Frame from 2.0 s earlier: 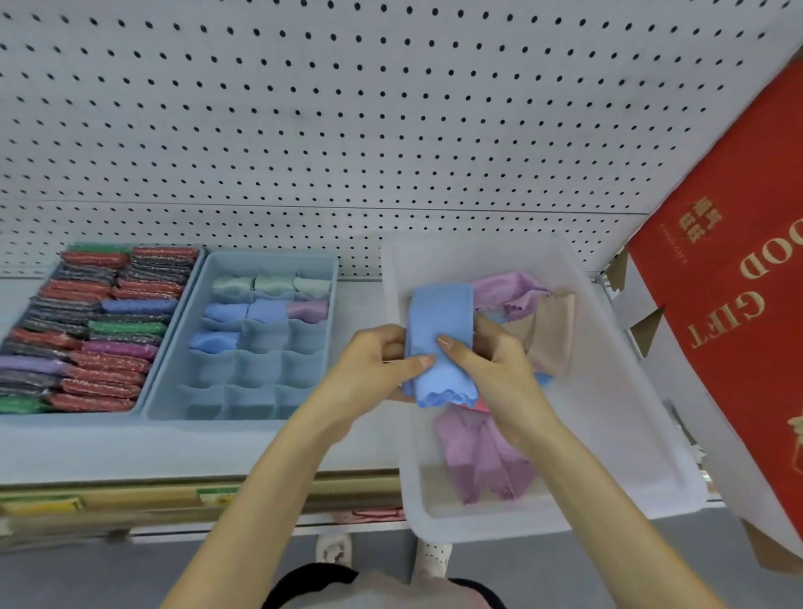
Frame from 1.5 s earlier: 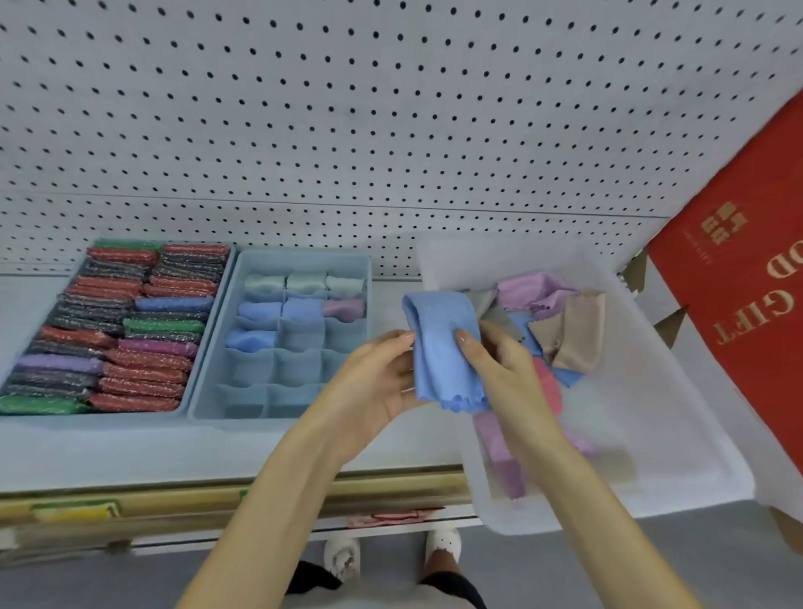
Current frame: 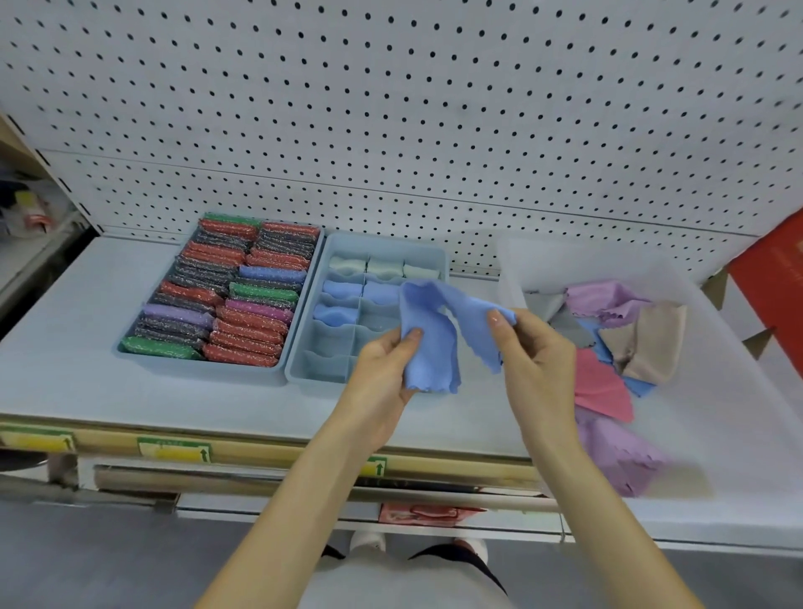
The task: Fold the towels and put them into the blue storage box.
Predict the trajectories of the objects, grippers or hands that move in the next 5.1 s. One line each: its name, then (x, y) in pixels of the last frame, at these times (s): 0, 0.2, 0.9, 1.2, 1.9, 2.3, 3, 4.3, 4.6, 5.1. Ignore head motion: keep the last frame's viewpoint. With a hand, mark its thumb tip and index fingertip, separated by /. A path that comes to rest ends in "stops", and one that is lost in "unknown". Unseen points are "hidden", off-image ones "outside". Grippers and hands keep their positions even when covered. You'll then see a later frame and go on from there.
light blue towel: (442, 329) (442, 331) (430, 340) (432, 344) (428, 337) (432, 345) (435, 356) (436, 370) (446, 376) (448, 383)
left hand: (421, 329)/(441, 325) (425, 334)/(442, 333) (423, 336)/(442, 337) (424, 338)/(438, 337) (418, 332)/(427, 335) (423, 329)/(407, 307) (421, 324)/(417, 339) (437, 372)/(430, 380) (436, 356)/(437, 360) (440, 355)/(449, 357)
right hand: (491, 311)/(481, 333) (495, 300)/(486, 325) (435, 342)/(424, 336) (436, 332)/(427, 327) (439, 350)/(459, 338) (445, 350)/(448, 350) (456, 361)/(462, 365) (449, 366)/(451, 360) (457, 340)/(455, 355) (451, 352)/(440, 353)

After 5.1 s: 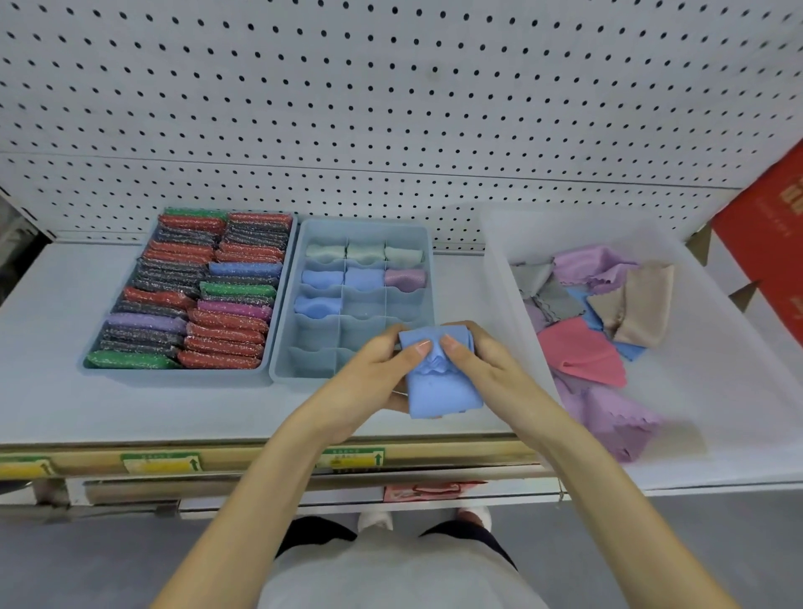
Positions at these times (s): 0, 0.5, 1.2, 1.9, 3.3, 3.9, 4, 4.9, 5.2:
light blue towel: (440, 372) (430, 361) (404, 360) (369, 301) (362, 308) stops
bright pink towel: (582, 352) (582, 352) (582, 352) (582, 352) (582, 352) (574, 348) (569, 350) (675, 305) (743, 290)
left hand: (430, 343)/(440, 344) (406, 325)/(443, 342) (398, 356)/(395, 347) (292, 291)/(306, 303) (304, 281)/(329, 293) (573, 310)/(563, 316) (569, 313)/(561, 316) (690, 307)/(695, 296) (743, 287)/(721, 261)
right hand: (441, 339)/(430, 341) (452, 362)/(432, 335) (408, 356)/(402, 343) (374, 308)/(381, 306) (387, 278)/(379, 284) (590, 366)/(585, 350) (575, 364)/(569, 340) (672, 288)/(670, 281) (786, 247)/(784, 204)

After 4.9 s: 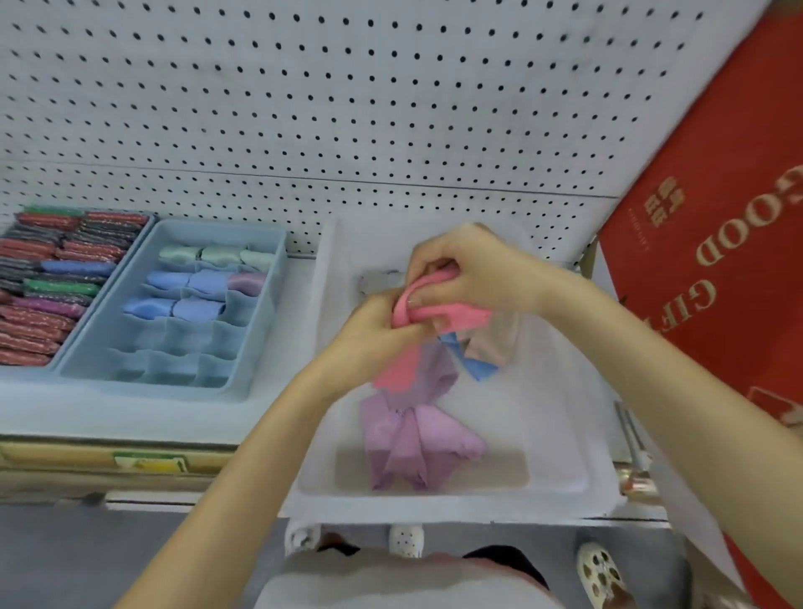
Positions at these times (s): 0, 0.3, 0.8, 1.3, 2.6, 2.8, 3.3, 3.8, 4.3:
bright pink towel: (420, 320) (439, 308) (482, 286) (469, 317) (482, 382) (479, 369) (481, 382) (483, 368) (482, 304)
left hand: (441, 324)/(444, 311) (431, 304)/(437, 273) (470, 233)/(493, 236) (445, 221)/(495, 212) (491, 307)/(493, 297) (490, 310)/(475, 314) (494, 316)/(470, 322) (488, 329)/(458, 283) (409, 200)/(426, 218)
right hand: (408, 301)/(405, 294) (457, 261)/(446, 212) (493, 234)/(518, 194) (456, 261)/(478, 235) (484, 302)/(511, 302) (492, 311)/(518, 307) (504, 316)/(516, 295) (512, 270)/(523, 285) (573, 209)/(576, 229)

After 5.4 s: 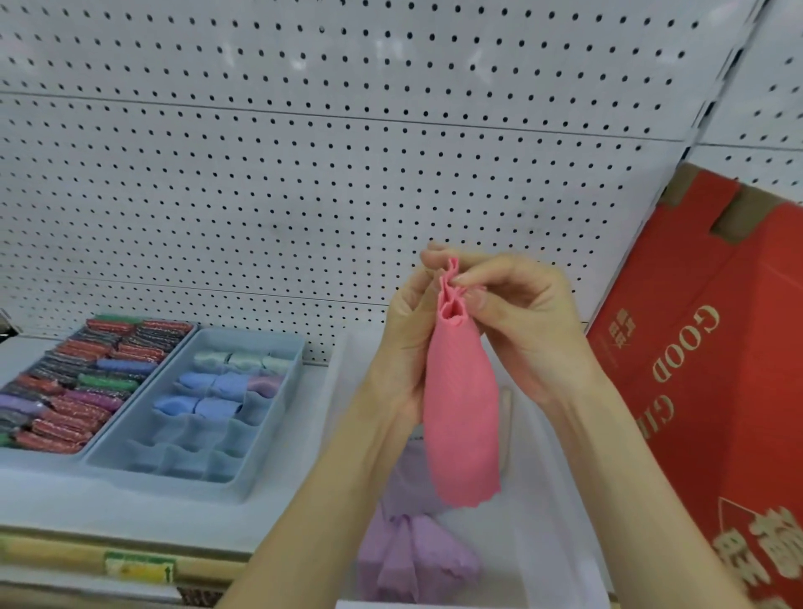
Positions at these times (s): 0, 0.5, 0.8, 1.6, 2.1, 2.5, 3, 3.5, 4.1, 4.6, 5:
bright pink towel: (460, 389) (462, 367) (464, 358) (471, 343) (475, 318) (484, 337) (475, 379) (441, 458) (436, 453) (458, 389) (445, 398)
left hand: (484, 296)/(483, 294) (405, 270)/(477, 284) (492, 354)/(486, 318) (482, 368)/(486, 347) (461, 338)/(456, 338) (458, 348)/(476, 342) (497, 404)/(512, 380) (458, 417)/(459, 402) (428, 405)/(442, 400) (441, 362)/(454, 349) (450, 370)/(456, 353)
right hand: (460, 295)/(452, 283) (463, 272)/(469, 257) (461, 253)/(465, 232) (484, 234)/(491, 213) (486, 218)/(494, 195) (491, 214)/(499, 189) (497, 254)/(496, 237) (466, 387)/(453, 420) (449, 405)/(451, 408) (468, 375)/(463, 366) (470, 359)/(471, 359)

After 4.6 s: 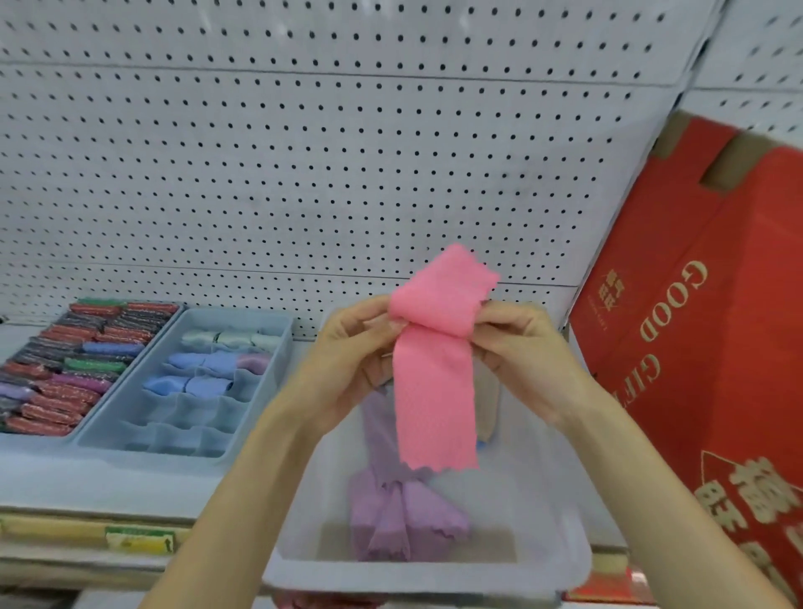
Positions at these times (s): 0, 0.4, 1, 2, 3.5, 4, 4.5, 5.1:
bright pink towel: (437, 352) (423, 363) (422, 359) (384, 351) (127, 366) (148, 380) (222, 361) (246, 389)
left hand: (418, 325)/(430, 311) (426, 333)/(432, 315) (409, 329)/(392, 363) (372, 361)/(365, 356) (103, 344)/(150, 354) (149, 387)/(157, 375) (125, 357)/(140, 365) (110, 372)/(142, 387)
right hand: (447, 338)/(442, 328) (448, 321)/(448, 321) (435, 317)/(454, 313) (392, 368)/(414, 324) (164, 371)/(154, 338) (149, 381)/(160, 362) (227, 371)/(231, 357) (251, 386)/(256, 387)

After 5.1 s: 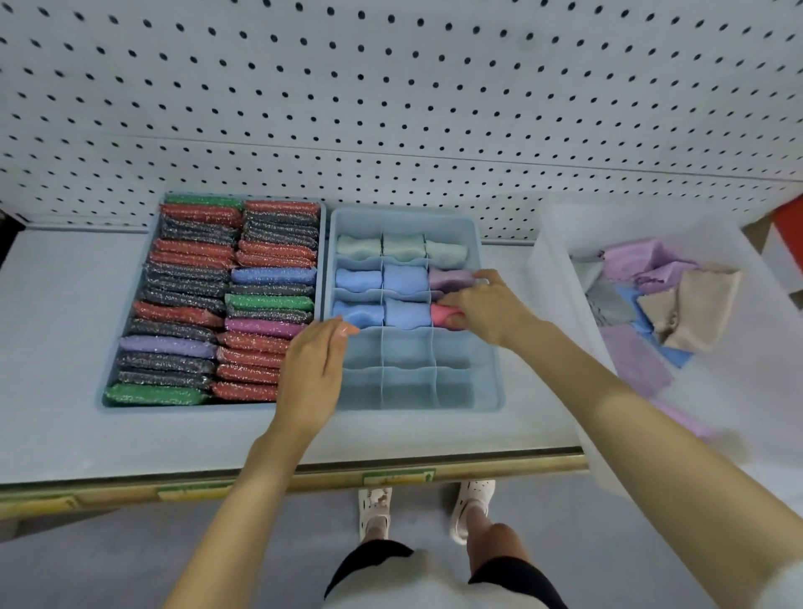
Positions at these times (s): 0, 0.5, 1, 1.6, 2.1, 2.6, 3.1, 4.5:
lilac towel: (684, 421) (684, 421) (684, 421) (692, 444) (791, 370) outside outside outside
left hand: (339, 323)/(359, 331) (412, 306)/(416, 314) (659, 342)/(648, 346) (656, 345)/(635, 354) (760, 335)/(733, 337) outside outside outside
right hand: (447, 310)/(443, 309) (504, 282)/(491, 282) (646, 407)/(657, 403) (665, 435)/(702, 413) (792, 352)/(784, 342) outside/(789, 345) outside outside

